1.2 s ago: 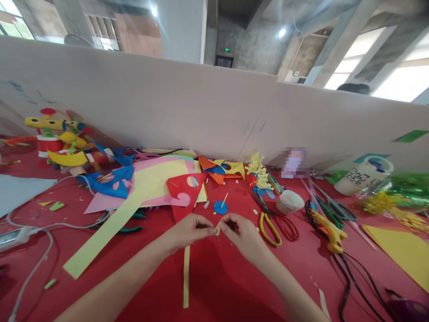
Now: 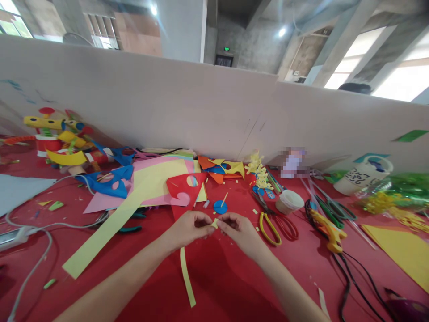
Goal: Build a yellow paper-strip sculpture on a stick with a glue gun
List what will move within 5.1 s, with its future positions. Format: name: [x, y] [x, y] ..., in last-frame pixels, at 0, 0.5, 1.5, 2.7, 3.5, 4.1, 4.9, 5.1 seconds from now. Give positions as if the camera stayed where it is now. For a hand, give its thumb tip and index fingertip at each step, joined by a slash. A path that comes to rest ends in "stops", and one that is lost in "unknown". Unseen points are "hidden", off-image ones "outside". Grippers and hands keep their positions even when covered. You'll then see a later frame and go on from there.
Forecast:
narrow yellow paper strip: [183, 262] [189, 267] [190, 278] [191, 276] [188, 273] [189, 273] [187, 277] [186, 278]
left hand: [219, 230]/[212, 233] [218, 228]/[215, 231] [215, 238]/[210, 251] [212, 230]/[210, 238] [211, 231]/[210, 237] [208, 230]/[208, 236] [211, 232]/[210, 237] [212, 233]/[209, 239]
right hand: [217, 223]/[217, 226] [216, 221]/[217, 225] [213, 229]/[215, 236] [212, 230]/[214, 238] [210, 232]/[211, 232] [211, 234]/[208, 234] [209, 232]/[212, 236] [210, 232]/[212, 236]

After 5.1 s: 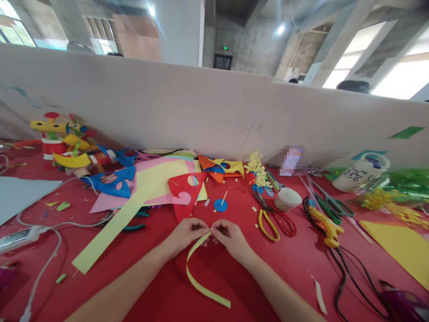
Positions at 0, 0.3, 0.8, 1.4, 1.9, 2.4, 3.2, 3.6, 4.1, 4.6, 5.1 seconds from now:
narrow yellow paper strip: [188, 272] [192, 271] [196, 271] [197, 271] [201, 270] [198, 264] [226, 247] [227, 244] [226, 237] [226, 236] [224, 241]
left hand: [212, 229]/[210, 235] [212, 225]/[210, 233] [211, 223]/[209, 230] [210, 224]/[210, 230] [209, 221]/[208, 227] [210, 223]/[211, 226] [211, 224]/[211, 230] [212, 227]/[212, 231] stops
right hand: [210, 229]/[212, 233] [210, 228]/[211, 234] [211, 227]/[211, 232] [211, 227]/[211, 232] [214, 226]/[213, 226] [214, 228]/[213, 228] [211, 228]/[214, 224] [212, 226]/[215, 227] [211, 225]/[218, 231] stops

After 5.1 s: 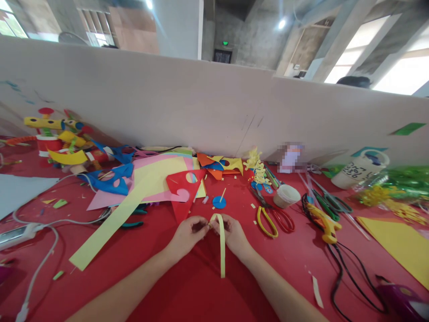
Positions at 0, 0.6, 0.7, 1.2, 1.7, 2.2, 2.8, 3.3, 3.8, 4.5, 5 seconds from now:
narrow yellow paper strip: [222, 238] [219, 236] [218, 238] [221, 232] [219, 234] [226, 231] [214, 212] [214, 214] [210, 222] [211, 222] [207, 227]
right hand: [209, 224]/[214, 228] [214, 221]/[215, 223] [215, 222]/[214, 222] [213, 224]/[208, 221] [212, 225]/[208, 223] [210, 224]/[211, 223] [211, 225]/[212, 220] [210, 223]/[210, 228] [212, 222]/[209, 227] [211, 223]/[211, 228] [212, 228]/[208, 226]

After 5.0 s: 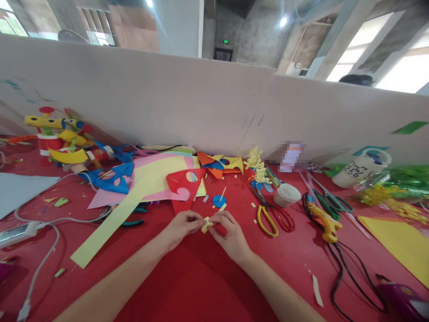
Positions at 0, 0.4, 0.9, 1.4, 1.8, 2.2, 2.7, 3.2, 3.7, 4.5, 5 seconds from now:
narrow yellow paper strip: [207, 225] [203, 233] [210, 232] [212, 228] [215, 228] [216, 229] [217, 227] [224, 228] [219, 212] [207, 231] [205, 228]

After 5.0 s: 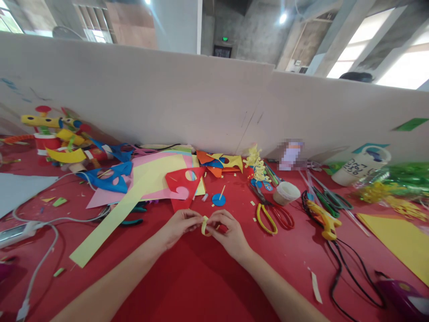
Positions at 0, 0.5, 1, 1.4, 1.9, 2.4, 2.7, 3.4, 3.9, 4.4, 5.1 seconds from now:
narrow yellow paper strip: [204, 226] [211, 243] [219, 233] [220, 226] [214, 209] [213, 198] [209, 200] [209, 212] [205, 229] [203, 224] [202, 210]
right hand: [209, 227]/[207, 225] [210, 224]/[213, 223] [210, 223]/[211, 221] [210, 220]/[212, 223] [210, 221]/[212, 224] [212, 221]/[213, 219] [212, 223]/[208, 221] [209, 224]/[209, 226] [209, 224]/[212, 218] [209, 227]/[206, 220] [211, 223]/[213, 223]

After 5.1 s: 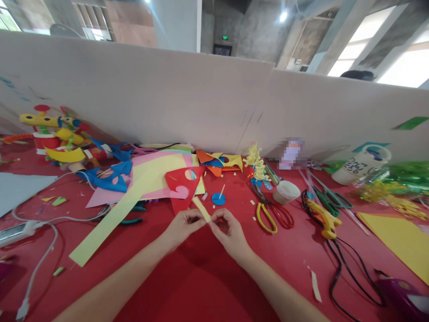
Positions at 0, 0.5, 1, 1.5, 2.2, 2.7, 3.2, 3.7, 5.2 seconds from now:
narrow yellow paper strip: [202, 209] [202, 203] [206, 203] [215, 204] [212, 205] [206, 212] [199, 233] [197, 238] [210, 210]

